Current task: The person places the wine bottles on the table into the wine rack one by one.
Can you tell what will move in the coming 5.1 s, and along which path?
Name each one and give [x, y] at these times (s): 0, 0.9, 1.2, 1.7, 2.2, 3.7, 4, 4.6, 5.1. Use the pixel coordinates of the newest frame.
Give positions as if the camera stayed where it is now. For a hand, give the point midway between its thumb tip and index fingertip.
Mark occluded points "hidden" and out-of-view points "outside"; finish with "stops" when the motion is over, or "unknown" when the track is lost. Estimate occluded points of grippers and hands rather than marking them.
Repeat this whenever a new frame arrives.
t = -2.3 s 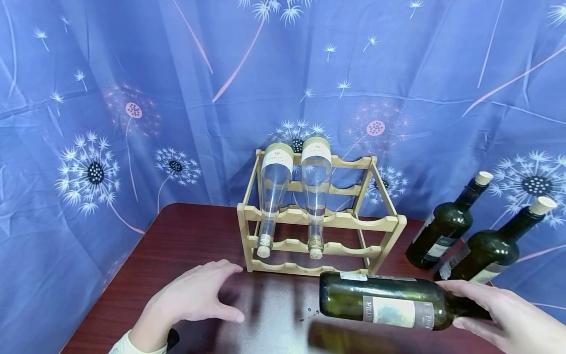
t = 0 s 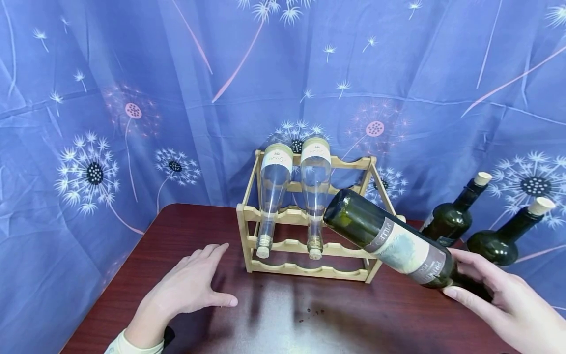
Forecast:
dark green wine bottle: [404, 248] [389, 220] [384, 213] [386, 196] [385, 184] [366, 175] [364, 176] stops
right hand: [446, 271] [425, 248] [420, 242] [417, 225] [413, 209] [387, 189] [384, 189] [378, 194] [378, 196]

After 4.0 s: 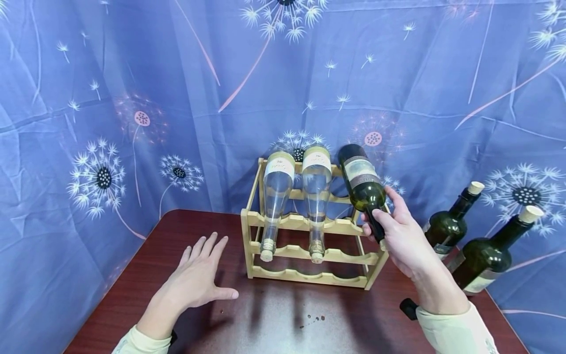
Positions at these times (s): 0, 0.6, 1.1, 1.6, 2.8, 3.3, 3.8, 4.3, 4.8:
right hand: [383, 195] [377, 200] [377, 202] [375, 206] [374, 210] [373, 214] [383, 217] [402, 221] [428, 225]

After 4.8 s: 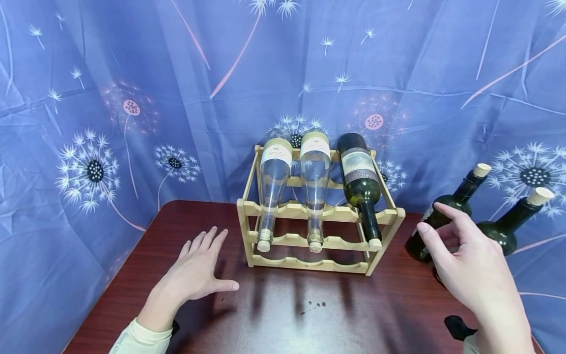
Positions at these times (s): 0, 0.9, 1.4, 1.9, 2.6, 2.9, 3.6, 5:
dark green wine bottle: [496, 236] [496, 236] [496, 236] [496, 236] [496, 236] [482, 243] [484, 248] [442, 254]
right hand: [431, 213] [473, 212] [516, 210] [541, 212] [507, 223] [505, 225] [517, 229] [470, 230]

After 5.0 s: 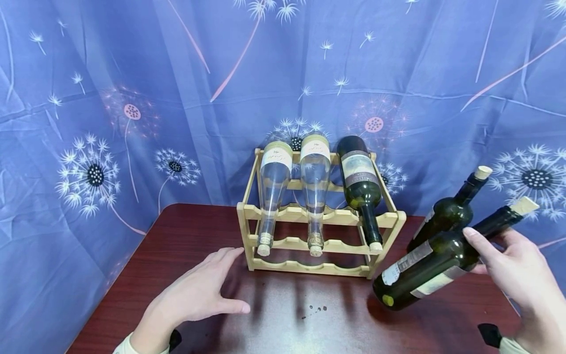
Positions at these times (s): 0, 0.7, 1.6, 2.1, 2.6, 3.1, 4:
dark green wine bottle: [443, 259] [413, 265] [383, 273] [374, 279] [362, 281] [344, 284] [326, 280]
left hand: [250, 275] [257, 278] [276, 286] [283, 290] [287, 291] [295, 294] [296, 296]
right hand: [472, 232] [445, 232] [415, 241] [408, 245] [395, 249] [378, 253] [359, 252]

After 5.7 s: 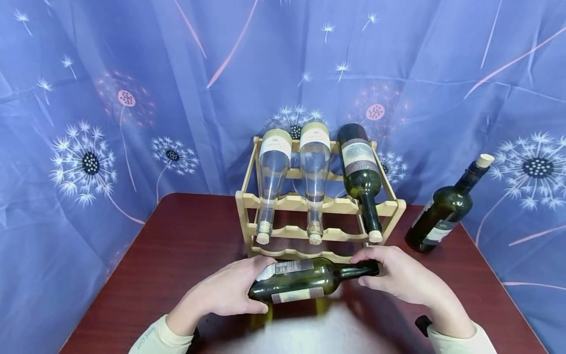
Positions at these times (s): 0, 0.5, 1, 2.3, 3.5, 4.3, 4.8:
dark green wine bottle: [308, 278] [306, 280] [305, 286] [302, 293] [303, 289] [305, 284] [309, 278]
left hand: [275, 284] [275, 287] [274, 293] [271, 294] [268, 284] [265, 277] [253, 272]
right hand: [359, 273] [349, 277] [342, 282] [341, 293] [345, 297] [350, 298] [351, 291]

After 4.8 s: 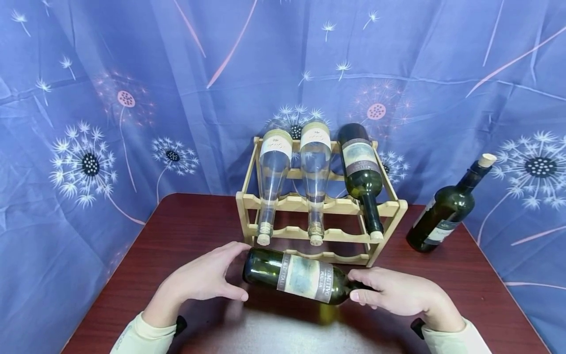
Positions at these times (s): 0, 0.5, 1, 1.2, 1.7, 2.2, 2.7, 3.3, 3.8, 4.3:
dark green wine bottle: [310, 279] [313, 269] [314, 263] [313, 260] [308, 258] [302, 260] [294, 258] [288, 256] [284, 251] [278, 245]
left hand: [254, 273] [240, 269] [233, 256] [232, 253] [230, 249] stops
right hand: [352, 292] [355, 289] [358, 289] [357, 290] [350, 299] [334, 309] [319, 312] [306, 309] [297, 302] [287, 297]

